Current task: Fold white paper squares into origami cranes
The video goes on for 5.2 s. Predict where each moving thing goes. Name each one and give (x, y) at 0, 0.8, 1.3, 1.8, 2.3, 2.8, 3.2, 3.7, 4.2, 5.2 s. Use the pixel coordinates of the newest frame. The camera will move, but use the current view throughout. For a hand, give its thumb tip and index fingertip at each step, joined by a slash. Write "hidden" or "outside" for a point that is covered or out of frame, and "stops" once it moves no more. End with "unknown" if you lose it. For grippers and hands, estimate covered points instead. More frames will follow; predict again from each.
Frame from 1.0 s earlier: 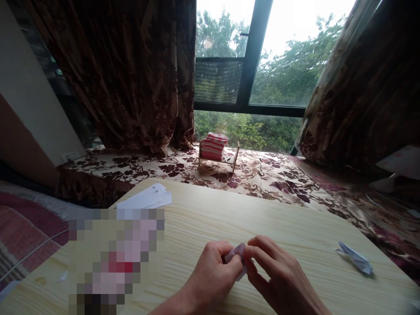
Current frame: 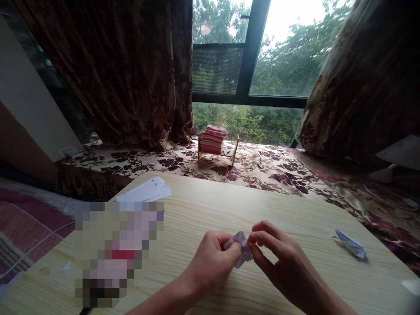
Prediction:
partly folded white origami paper: (238, 248) (238, 247) (238, 242) (234, 240) (234, 244) (234, 244) (233, 243) (231, 239) (235, 241) (241, 240)
left hand: (242, 245)/(234, 259) (245, 239)/(247, 261) (247, 237)/(241, 255) (241, 235)/(245, 246) (239, 244)/(239, 254) (234, 249)/(235, 258) (237, 248)/(237, 255) (242, 234)/(237, 249) (242, 240)/(237, 253) (248, 239)/(253, 247)
right hand: (252, 243)/(249, 248) (250, 237)/(250, 250) (252, 234)/(248, 240) (247, 242)/(245, 249) (247, 245)/(245, 250) (248, 247)/(243, 250) (249, 249)/(241, 254) (251, 237)/(244, 241) (243, 240)/(243, 252) (249, 233)/(248, 246)

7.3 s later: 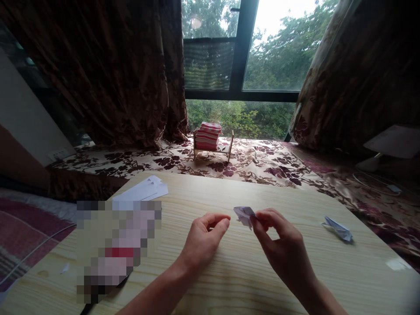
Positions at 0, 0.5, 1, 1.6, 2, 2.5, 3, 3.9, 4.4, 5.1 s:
partly folded white origami paper: (245, 216) (234, 220) (236, 216) (232, 223) (228, 217) (231, 219) (230, 221) (230, 224) (229, 218) (232, 218)
left hand: (234, 222)/(236, 221) (228, 217)/(236, 226) (229, 219)/(238, 223) (229, 218)/(233, 226) (226, 215)/(231, 219) (228, 217)/(233, 223) (229, 218)/(233, 229) (233, 221)/(235, 236) (233, 221)/(233, 235) (235, 222)/(236, 239)
right hand: (251, 221)/(250, 222) (242, 237)/(238, 223) (247, 232)/(240, 226) (252, 230)/(241, 223) (237, 238)/(231, 234) (241, 235)/(232, 233) (242, 235)/(234, 232) (241, 235)/(233, 237) (240, 236)/(232, 235) (238, 230)/(242, 226)

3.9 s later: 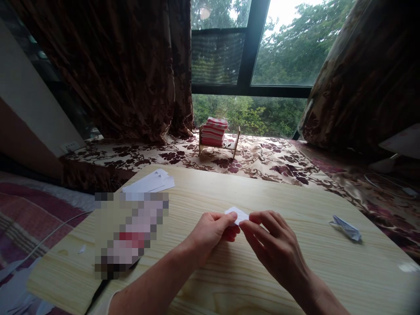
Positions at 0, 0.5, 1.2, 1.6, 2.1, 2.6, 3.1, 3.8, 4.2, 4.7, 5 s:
partly folded white origami paper: (237, 216) (236, 210) (239, 211) (241, 211) (242, 211) (242, 210) (240, 210) (240, 208) (240, 208) (239, 209) (242, 206)
left hand: (240, 213)/(241, 228) (240, 213)/(240, 226) (242, 214)/(242, 231) (243, 216)/(243, 231) (242, 220)/(244, 228) (243, 219)/(243, 227) (242, 219)/(242, 227) (237, 211)/(240, 223) (239, 214)/(241, 223) (239, 214)/(238, 227) (233, 203)/(234, 221)
right hand: (248, 227)/(240, 229) (246, 228)/(239, 227) (245, 223)/(248, 219) (241, 221)/(246, 230) (243, 221)/(243, 227) (243, 220)/(245, 230) (241, 222)/(234, 221) (240, 216)/(238, 228) (239, 219)/(230, 216) (237, 218)/(233, 222) (242, 212)/(246, 232)

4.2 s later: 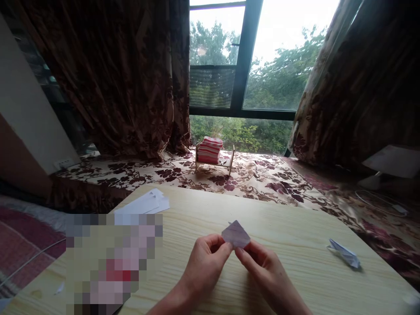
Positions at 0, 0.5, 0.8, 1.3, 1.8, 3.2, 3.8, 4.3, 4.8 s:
partly folded white origami paper: (236, 235) (235, 237) (238, 234) (230, 230) (239, 234) (242, 268) (239, 256) (236, 253) (243, 267)
left hand: (235, 243)/(237, 253) (235, 243)/(234, 258) (228, 231)/(230, 251) (231, 235)/(226, 245) (231, 235)/(231, 252) (235, 238)/(236, 258) (240, 248)/(240, 256) (241, 248)/(242, 258) (245, 259)/(242, 277)
right hand: (235, 249)/(226, 244) (233, 248)/(229, 251) (237, 242)/(243, 263) (246, 239)/(237, 248) (241, 245)/(245, 263) (265, 260)/(247, 253) (245, 248)/(244, 257) (245, 248)/(243, 260) (243, 250)/(243, 266)

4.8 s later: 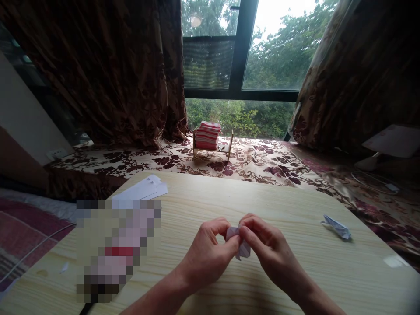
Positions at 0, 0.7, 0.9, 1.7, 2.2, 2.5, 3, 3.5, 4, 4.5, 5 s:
partly folded white origami paper: (239, 242) (235, 237) (233, 236) (234, 239) (222, 222) (226, 222) (235, 219) (226, 220) (231, 226) (231, 232) (231, 235)
left hand: (241, 235)/(238, 250) (243, 234)/(238, 246) (239, 234)/(231, 244) (242, 230)/(238, 240) (229, 216)/(224, 218) (232, 220)/(227, 221) (213, 212)/(219, 194) (232, 222)/(237, 224) (230, 216)/(230, 212) (234, 222)/(236, 231) (232, 226)/(235, 236)
right hand: (239, 226)/(239, 240) (240, 224)/(243, 238) (241, 222)/(239, 236) (239, 224)/(239, 240) (228, 230)/(226, 242) (230, 227)/(228, 236) (239, 215)/(240, 230) (246, 213)/(242, 220) (239, 221)/(239, 225) (236, 225)/(236, 222) (237, 230)/(232, 225)

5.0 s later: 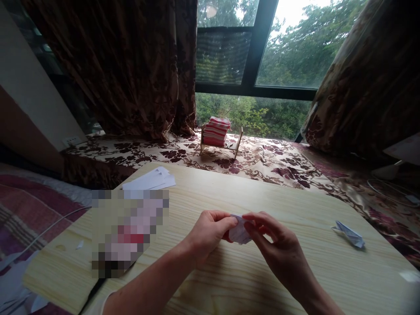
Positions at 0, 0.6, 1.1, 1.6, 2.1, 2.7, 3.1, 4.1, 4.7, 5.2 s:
partly folded white origami paper: (240, 229) (236, 229) (238, 228) (239, 231) (238, 226) (239, 219) (240, 219) (245, 218) stops
left hand: (242, 221)/(244, 231) (241, 215)/(239, 230) (242, 216)/(243, 233) (245, 220)/(242, 232) (243, 216)/(243, 228) (236, 213)/(234, 220) (238, 212)/(237, 221) (243, 216)/(240, 232) (241, 216)/(243, 227) (241, 217)/(245, 224)
right hand: (246, 225)/(241, 220) (247, 231)/(234, 223) (246, 223)/(243, 235) (244, 226)/(244, 240) (253, 218)/(249, 235) (250, 225)/(249, 210) (247, 229)/(238, 224) (248, 225)/(247, 229) (251, 223)/(253, 222) (251, 222)/(253, 222)

